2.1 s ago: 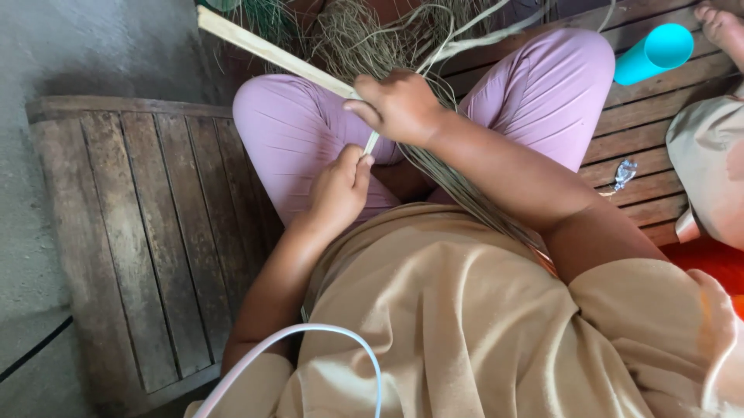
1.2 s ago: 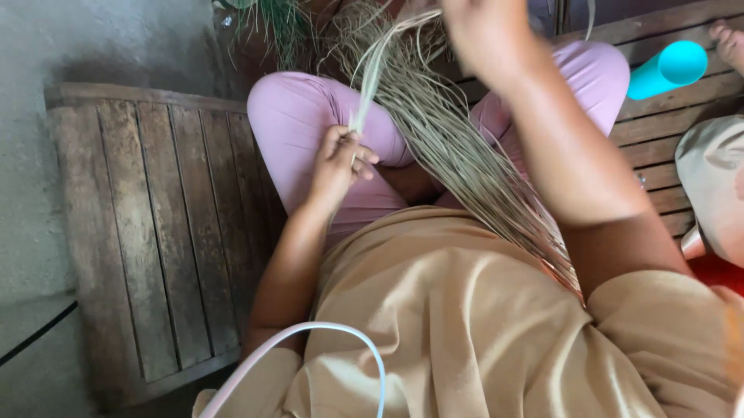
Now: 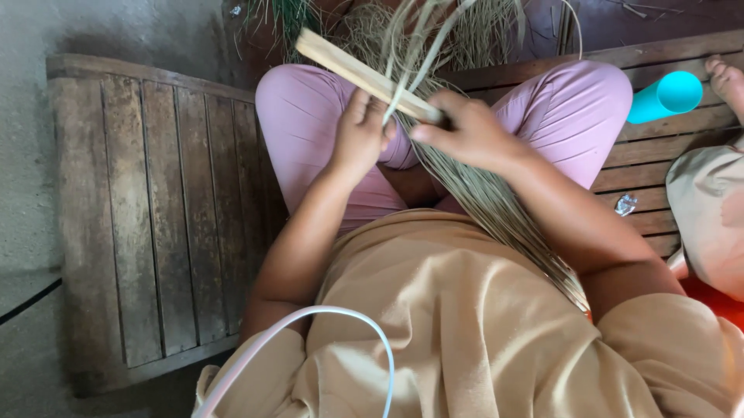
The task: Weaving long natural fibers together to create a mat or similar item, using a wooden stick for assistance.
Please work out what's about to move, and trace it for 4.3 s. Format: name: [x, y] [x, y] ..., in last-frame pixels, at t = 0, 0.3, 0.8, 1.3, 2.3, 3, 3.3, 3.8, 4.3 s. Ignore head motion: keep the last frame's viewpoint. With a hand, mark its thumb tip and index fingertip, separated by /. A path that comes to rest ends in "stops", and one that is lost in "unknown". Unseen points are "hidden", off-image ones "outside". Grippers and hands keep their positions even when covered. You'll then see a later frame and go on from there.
flat wooden stick: [381, 85] [366, 72] [376, 80] [387, 82] [375, 69] [476, 42] [515, 18] [384, 72] [439, 65]
small bunch of pale fiber strands: [401, 84] [412, 83] [436, 85] [425, 84] [431, 74] [419, 100] [418, 70] [439, 79] [410, 123]
left hand: [380, 92]/[388, 95] [380, 102]/[390, 110] [399, 133]/[405, 128] [392, 124]/[397, 121] [390, 109]/[391, 107] [353, 115]/[358, 115] [359, 118]/[361, 122] [393, 117]/[396, 114] [352, 140]/[355, 136]
right hand: [416, 132]/[426, 111] [376, 110]/[387, 109] [403, 122]/[415, 118] [421, 121]/[411, 114] [393, 104]/[395, 114] [491, 71]/[501, 112] [513, 40]/[498, 62] [407, 100]/[408, 113] [467, 97]/[474, 125]

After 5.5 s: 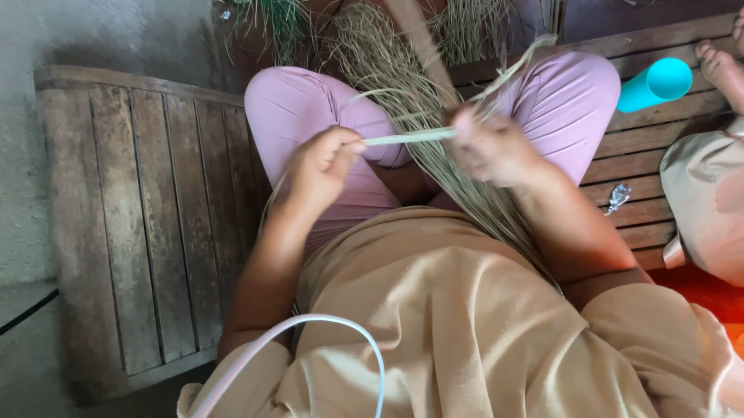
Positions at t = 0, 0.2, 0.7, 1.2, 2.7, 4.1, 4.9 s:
flat wooden stick: [437, 72] [506, 74] [463, 75] [422, 99] [363, 90] [421, 76] [365, 108]
small bunch of pale fiber strands: [409, 137] [413, 122] [335, 62] [327, 77] [389, 120] [355, 80] [395, 132]
left hand: [364, 149]/[366, 151] [336, 146]/[341, 148] [309, 115]/[314, 118] [324, 104]/[331, 107] [385, 123]/[384, 127] [340, 109]/[345, 112] [394, 134]/[395, 138]
right hand: [459, 125]/[458, 154] [510, 81]/[505, 126] [460, 87]/[450, 68] [464, 119]/[443, 112] [389, 123]/[395, 129] [439, 104]/[455, 111] [390, 123]/[396, 137]

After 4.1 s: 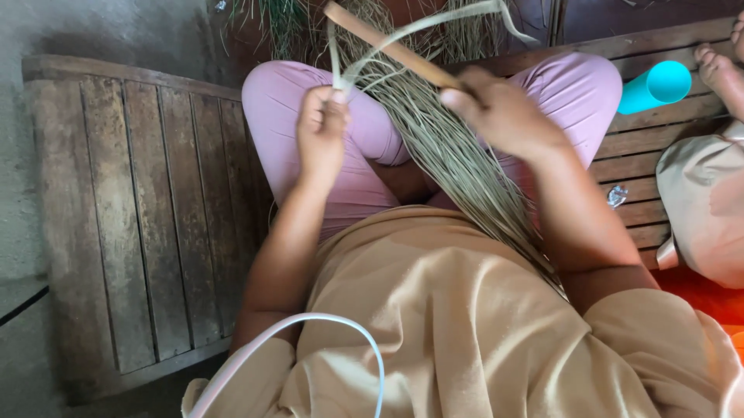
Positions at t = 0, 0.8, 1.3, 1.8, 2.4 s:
flat wooden stick: [423, 67] [364, 99] [393, 94] [482, 59] [378, 91]
small bunch of pale fiber strands: [355, 70] [395, 124] [401, 136] [397, 96] [400, 130]
left hand: [339, 99]/[344, 102] [394, 126]/[395, 131] [383, 139]/[383, 146] [352, 125]/[356, 130] [389, 130]/[387, 135]
right hand: [442, 97]/[457, 104] [391, 115]/[395, 130] [431, 113]/[437, 153] [519, 44]/[473, 93] [410, 112]/[428, 144]

